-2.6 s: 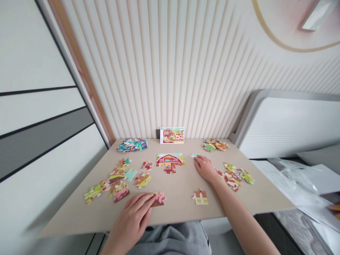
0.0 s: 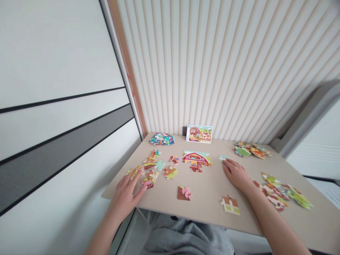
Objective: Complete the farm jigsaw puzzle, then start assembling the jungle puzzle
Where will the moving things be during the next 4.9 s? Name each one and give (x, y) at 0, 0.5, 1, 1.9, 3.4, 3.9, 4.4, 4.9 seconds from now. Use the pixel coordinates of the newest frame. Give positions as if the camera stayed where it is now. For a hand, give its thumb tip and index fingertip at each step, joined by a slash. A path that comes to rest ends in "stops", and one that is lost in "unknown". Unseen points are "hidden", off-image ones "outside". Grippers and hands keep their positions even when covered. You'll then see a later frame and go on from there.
pale blue sky edge puzzle piece: hidden hidden (296, 196) (297, 198) (212, 155) stops
left hand: (143, 185)/(142, 170) (166, 181)/(169, 170) (168, 184)/(171, 171) stops
right hand: (226, 167)/(223, 161) (234, 183)/(229, 174) (305, 207)/(306, 198) (298, 207)/(303, 198) (217, 156)/(215, 152) (217, 156)/(214, 151) (217, 155)/(216, 152) (214, 156)/(216, 153)

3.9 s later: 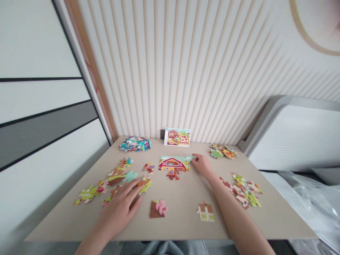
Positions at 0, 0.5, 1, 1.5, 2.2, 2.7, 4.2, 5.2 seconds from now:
plain mint blue puzzle piece: (131, 176) (131, 176) (131, 176) (131, 176) (131, 176) (131, 176) (136, 167) (198, 159)
left hand: (140, 197)/(145, 183) (139, 197)/(145, 183) (139, 197)/(145, 183) (139, 198)/(145, 183) (139, 197)/(146, 183) (138, 198)/(146, 184) (133, 167)/(130, 170) (167, 172)/(170, 168)
right hand: (194, 160)/(192, 155) (194, 159)/(193, 156) (191, 160)/(193, 156) (202, 166)/(201, 158) (200, 163)/(197, 158) (195, 164)/(192, 161) (206, 163)/(204, 162) (202, 162)/(199, 155)

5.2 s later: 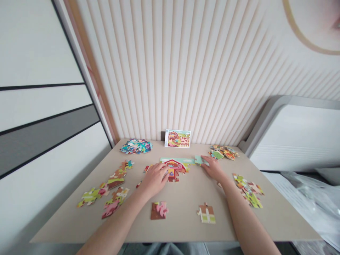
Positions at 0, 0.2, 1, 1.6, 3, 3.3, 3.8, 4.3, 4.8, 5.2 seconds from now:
left hand: (168, 173)/(171, 169) (168, 173)/(169, 164) (166, 174)/(164, 163) (164, 174)/(163, 164) (164, 174)/(164, 164) (165, 174)/(164, 164) (164, 173)/(163, 164) (157, 170)/(163, 165) stops
right hand: (202, 163)/(200, 156) (204, 165)/(201, 158) (200, 164)/(197, 159) (204, 165)/(203, 157) (206, 166)/(201, 158) (206, 164)/(202, 156) (213, 162)/(210, 160) stops

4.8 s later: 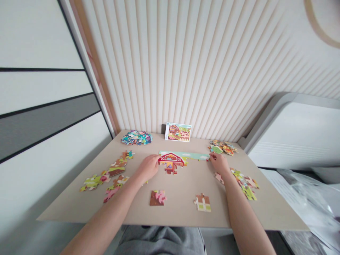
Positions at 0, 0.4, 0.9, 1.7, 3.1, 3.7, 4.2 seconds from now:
left hand: (156, 161)/(162, 157) (156, 160)/(162, 157) (155, 160)/(162, 155) (160, 188)/(163, 189) (157, 193)/(162, 192) stops
right hand: (212, 157)/(209, 156) (214, 157)/(210, 154) (212, 158)/(208, 155) (213, 155)/(210, 152) (208, 156)/(204, 154) (207, 156)/(203, 154) (232, 168)/(234, 166)

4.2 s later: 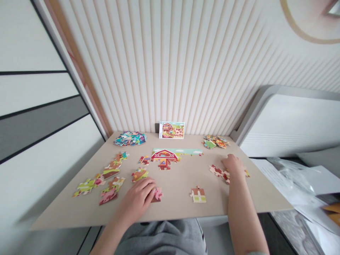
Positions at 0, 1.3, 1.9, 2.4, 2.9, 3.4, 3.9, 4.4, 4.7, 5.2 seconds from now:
yellow-green farm puzzle piece: hidden (190, 166) (188, 164) (188, 159) (190, 156) (200, 148) (201, 158) stops
right hand: (225, 161)/(228, 159) (191, 172)/(188, 160) (189, 170)/(186, 157) (192, 164)/(187, 153) (194, 160)/(190, 149) (202, 152)/(201, 141) (204, 163)/(201, 151) (205, 162)/(203, 153) stops

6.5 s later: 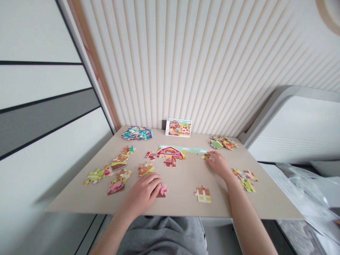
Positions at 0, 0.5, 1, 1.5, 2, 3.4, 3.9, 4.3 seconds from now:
brown and red farm puzzle piece: hidden hidden hidden hidden hidden (237, 174) (216, 164) (194, 168)
right hand: (207, 159)/(206, 154) (210, 158)/(206, 155) (208, 159)/(206, 155) (212, 156)/(209, 153) (211, 163)/(207, 160) (235, 174)/(239, 167) (211, 163)/(215, 156) (210, 165)/(206, 163)

